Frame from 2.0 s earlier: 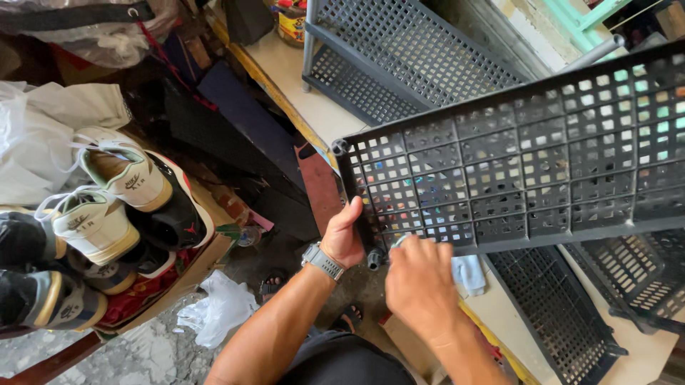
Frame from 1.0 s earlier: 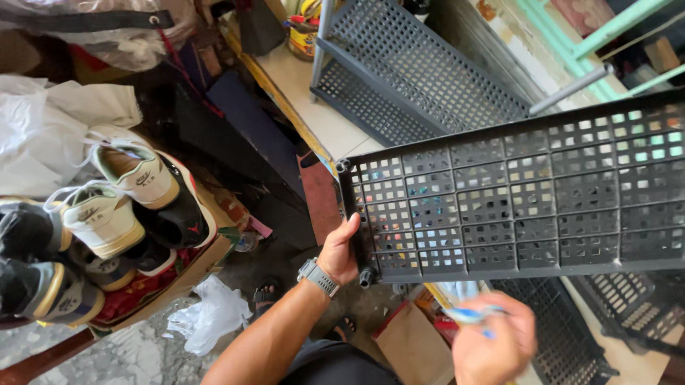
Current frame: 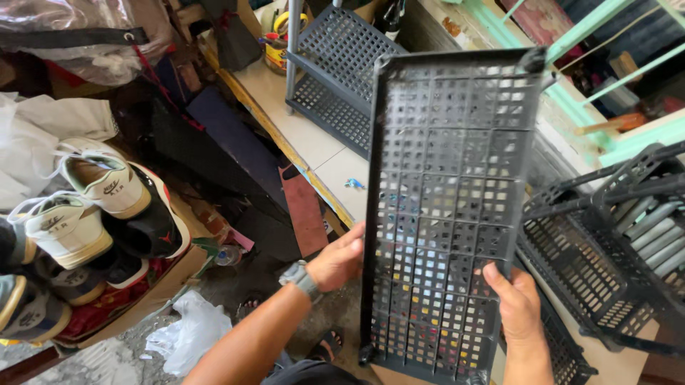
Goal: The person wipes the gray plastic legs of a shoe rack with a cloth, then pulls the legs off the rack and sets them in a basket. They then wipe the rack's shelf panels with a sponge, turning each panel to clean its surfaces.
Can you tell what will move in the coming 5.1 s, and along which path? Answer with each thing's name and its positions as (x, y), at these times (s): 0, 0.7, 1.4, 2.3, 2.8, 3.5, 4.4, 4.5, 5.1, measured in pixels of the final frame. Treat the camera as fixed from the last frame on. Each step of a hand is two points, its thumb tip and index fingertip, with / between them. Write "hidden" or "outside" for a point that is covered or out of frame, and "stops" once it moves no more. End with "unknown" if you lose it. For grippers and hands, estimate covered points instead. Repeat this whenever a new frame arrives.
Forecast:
black perforated shelf panel: (444, 214) (427, 219) (436, 220) (398, 156) (433, 178) (417, 190) (430, 202) (429, 205) (465, 255)
small blue and white sponge: hidden (454, 199) (380, 148) (394, 293) (402, 187) (474, 221) (519, 230) (519, 229) (585, 206)
left hand: (358, 240)/(383, 219) (362, 232)/(388, 222) (359, 232)/(387, 222) (330, 189)/(372, 192) (356, 210)/(383, 195) (367, 211)/(376, 197) (379, 226)/(390, 209) (379, 229)/(390, 209) (268, 203)/(328, 204)
right hand: (492, 268)/(478, 267) (454, 203)/(467, 189) (372, 163)/(372, 160) (413, 288)/(404, 287) (404, 208)/(402, 191) (491, 236)/(483, 227) (519, 230)/(520, 224) (517, 229)/(518, 223) (597, 202)/(600, 203)

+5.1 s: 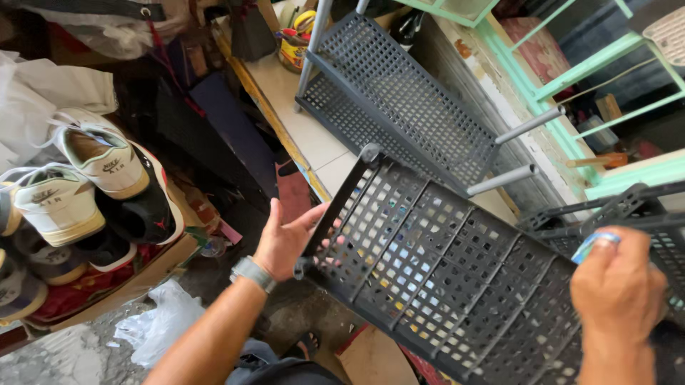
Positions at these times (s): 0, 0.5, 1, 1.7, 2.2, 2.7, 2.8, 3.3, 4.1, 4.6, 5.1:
black perforated shelf panel: (466, 278) (484, 295) (480, 294) (503, 298) (508, 298) (503, 298) (509, 300) (489, 295) (497, 294) (486, 293) (491, 283)
small blue and white sponge: (592, 245) (571, 213) (510, 243) (393, 220) (460, 232) (461, 230) (436, 224) (403, 215) (390, 212) (353, 217) (335, 277)
left hand: (275, 198)/(334, 207) (333, 249)/(361, 257) (346, 253)/(369, 254) (369, 274)/(383, 264) (361, 271)/(382, 257) (367, 278)/(385, 261) (369, 283)/(387, 266) (347, 281)/(366, 257) (324, 238)/(369, 256) (334, 222)/(368, 240) (337, 208)/(374, 223)
right hand: (605, 243)/(607, 244) (585, 210)/(585, 209) (502, 256)/(511, 245) (390, 220)/(393, 214) (478, 227)/(486, 220) (461, 233)/(463, 236) (434, 229)/(434, 233) (410, 222)/(413, 228) (394, 212)/(393, 212) (344, 228)/(346, 225) (341, 299)/(339, 298)

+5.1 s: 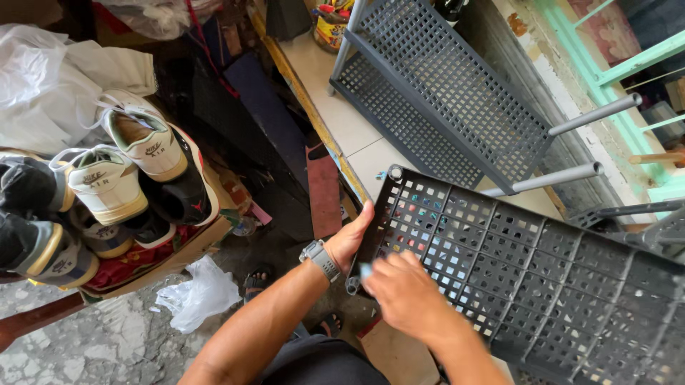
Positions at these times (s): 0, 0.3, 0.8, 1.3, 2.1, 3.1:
black perforated shelf panel: (535, 287) (525, 280) (525, 270) (527, 273) (530, 280) (522, 261)
small blue and white sponge: (366, 272) (444, 264) (374, 235) (410, 195) (444, 215) (364, 238)
left hand: (369, 199)/(407, 215) (369, 197)/(405, 212) (364, 193)/(401, 206) (358, 197)/(401, 214) (347, 204)/(394, 222) (350, 193)/(393, 208)
right hand: (372, 295)/(370, 293) (458, 265)/(451, 248) (375, 254)/(371, 246) (424, 218)/(419, 195) (448, 240)/(445, 220) (360, 265)/(351, 253)

